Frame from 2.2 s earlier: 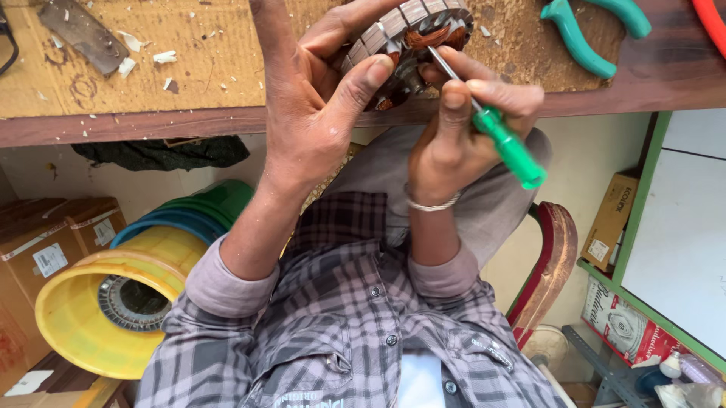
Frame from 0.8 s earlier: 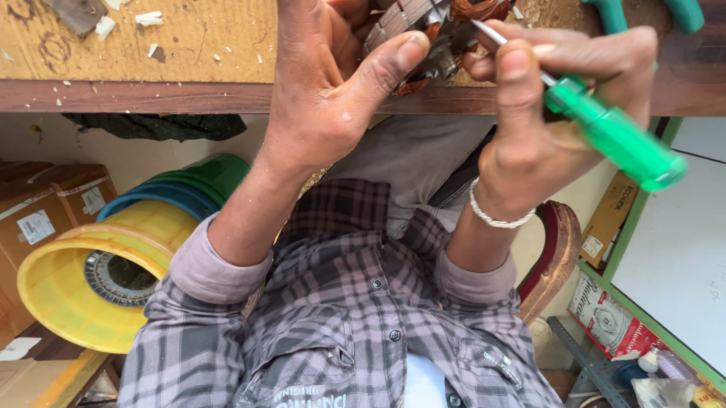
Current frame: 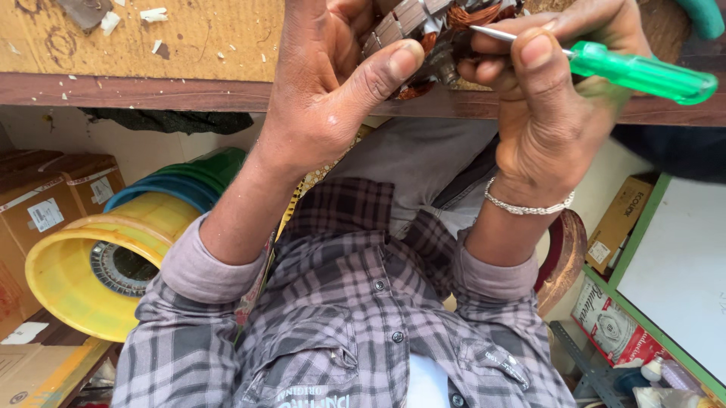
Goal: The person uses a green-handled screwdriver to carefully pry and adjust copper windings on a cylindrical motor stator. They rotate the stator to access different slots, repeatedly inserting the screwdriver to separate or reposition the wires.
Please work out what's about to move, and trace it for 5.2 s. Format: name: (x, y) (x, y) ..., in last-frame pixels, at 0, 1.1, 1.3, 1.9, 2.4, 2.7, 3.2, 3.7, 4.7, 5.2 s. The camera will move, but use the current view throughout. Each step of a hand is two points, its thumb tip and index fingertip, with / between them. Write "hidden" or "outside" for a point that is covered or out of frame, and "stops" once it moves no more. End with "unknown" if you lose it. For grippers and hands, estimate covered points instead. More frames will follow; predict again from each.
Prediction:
motor stator with copper windings: (437, 36) (430, 38) (426, 43) (438, 39) (435, 37) (436, 17) (439, 14) (439, 19) (430, 55) (434, 56)
green-handled screwdriver: (596, 61) (541, 114) (539, 111) (652, 169) (681, 150) (646, 103) (587, 123) (616, 115) (470, 71) (521, 117)
left hand: (409, 62)/outside (399, 65)/outside (401, 65)/outside (401, 67)/outside (439, 85)/(442, 1) (422, 53)/outside (413, 40)/outside (407, 40)/outside (408, 61)/outside unknown
right hand: (540, 48)/(551, 46) (487, 87)/(528, 74) (485, 95)/(535, 74) (641, 141)/(664, 124) (650, 151)/(649, 95) (592, 123)/(649, 60) (540, 105)/(604, 80) (579, 114)/(583, 53) (490, 14)/outside (510, 112)/(565, 59)

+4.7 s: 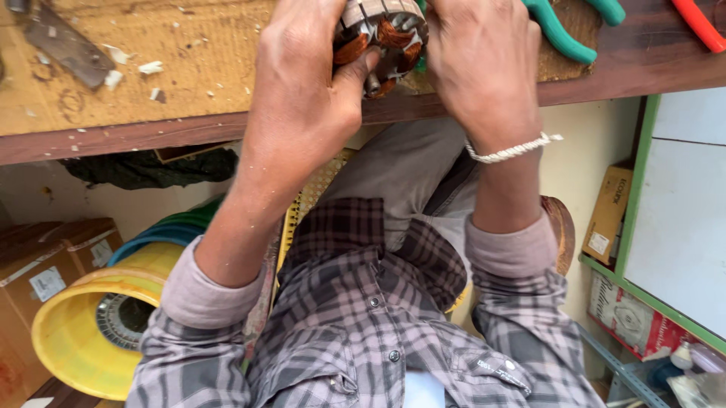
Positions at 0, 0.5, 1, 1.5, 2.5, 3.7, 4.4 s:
motor stator with copper windings: (380, 43) (384, 44) (388, 45) (397, 38) (405, 54) (383, 16) (386, 15)
green-handled screwdriver: (424, 63) (473, 93) (460, 94) (455, 88) (453, 97) (438, 64) (450, 81)
right hand: (433, 12)/outside (462, 89)/(500, 37) (433, 92)/(451, 62) (441, 93)/(455, 63) (449, 103)/(460, 83) (430, 70)/(446, 44) (437, 78)/(452, 51)

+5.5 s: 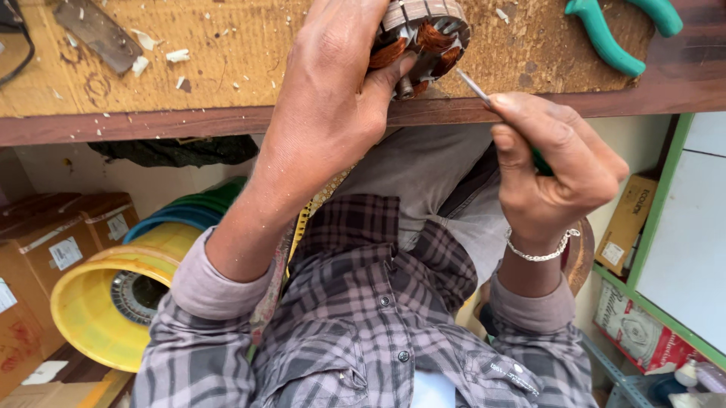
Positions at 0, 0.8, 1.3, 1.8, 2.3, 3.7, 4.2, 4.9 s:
motor stator with copper windings: (420, 41) (409, 58) (388, 70) (394, 69) (392, 66) (388, 63) (384, 62) (386, 57)
green-handled screwdriver: (508, 125) (502, 47) (488, 74) (479, 74) (475, 68) (464, 121) (458, 119) (477, 100)
left hand: (401, 59)/outside (407, 75)/(404, 58) (390, 56)/(383, 54) (393, 73)/(379, 64) (387, 70)/(367, 62) (376, 64)/(360, 67) (369, 65)/(355, 68) (362, 61)/(355, 62)
right hand: (482, 114)/(497, 92) (450, 52)/(481, 17) (436, 47)/(467, 72) (426, 50)/(462, 73) (426, 61)/(465, 50) (445, 128)/(460, 92) (437, 122)/(456, 94) (456, 112)/(478, 84)

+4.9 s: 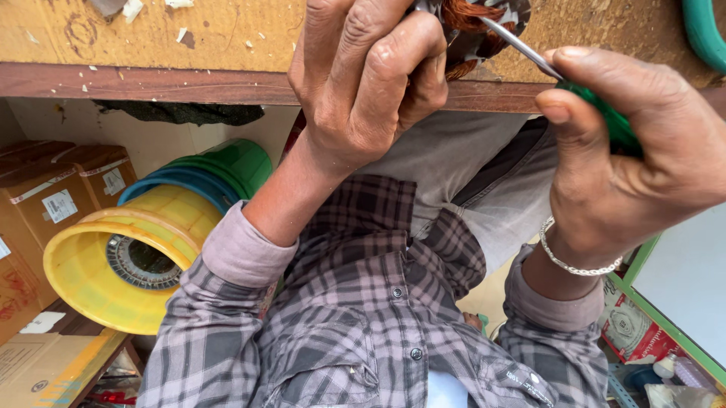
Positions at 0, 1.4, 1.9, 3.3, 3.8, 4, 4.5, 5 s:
motor stator with copper windings: (467, 20) (485, 31) (487, 30) (465, 23) (470, 25) (461, 30) stops
green-handled screwdriver: (573, 88) (695, 83) (703, 112) (570, 94) (551, 103) (540, 104) (566, 81) (564, 77)
left hand: (432, 23)/(428, 23) (447, 33)/(447, 29) (444, 34)/(440, 31) (436, 31)/(423, 28) (437, 36)/(417, 32) (433, 36)/(416, 33) (427, 32)/(412, 36) (421, 33)/(413, 35)
right hand: (542, 101)/(578, 67) (723, 104)/(690, 57) outside/(668, 107) (538, 115)/(570, 83) (529, 115)/(558, 85) (515, 110)/(549, 85) (532, 112)/(561, 73) (532, 109)/(556, 70)

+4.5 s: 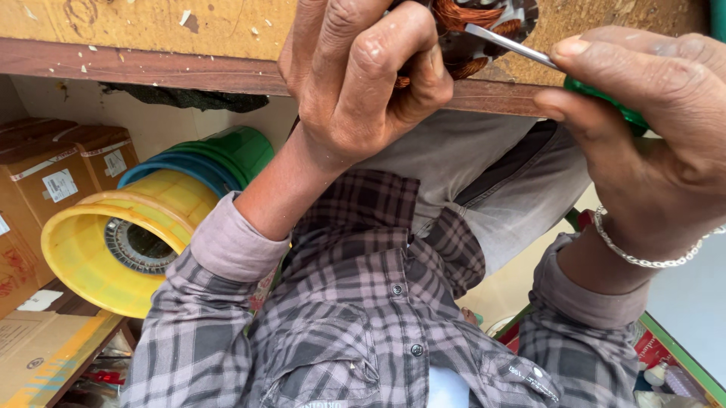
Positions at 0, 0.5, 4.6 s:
green-handled screwdriver: (576, 79) (574, 75) (551, 111)
right hand: (539, 111)/(571, 70) (539, 108)/(566, 67) (520, 115)/(545, 87)

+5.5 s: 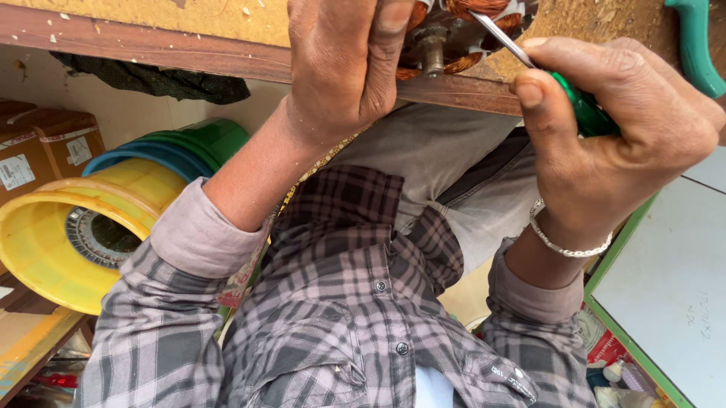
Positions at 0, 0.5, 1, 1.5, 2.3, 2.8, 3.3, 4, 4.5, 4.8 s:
motor stator with copper windings: (448, 20) (451, 21) (453, 23) (460, 28) (434, 28) (432, 24) outside outside outside outside
green-handled screwdriver: (551, 79) (558, 56) (561, 53) (561, 57) (526, 122) (506, 105) (596, 26) (538, 72) (548, 71) (552, 64)
left hand: (401, 3)/outside (405, 1)/outside outside outside outside outside outside outside outside outside
right hand: (528, 78)/(544, 57) (526, 76)/(546, 34) (530, 93)/(550, 34) (532, 96)/(547, 42) (456, 61)/(495, 44) (464, 20)/(488, 27) (529, 3)/outside (434, 22)/outside (456, 21)/outside (453, 13)/outside

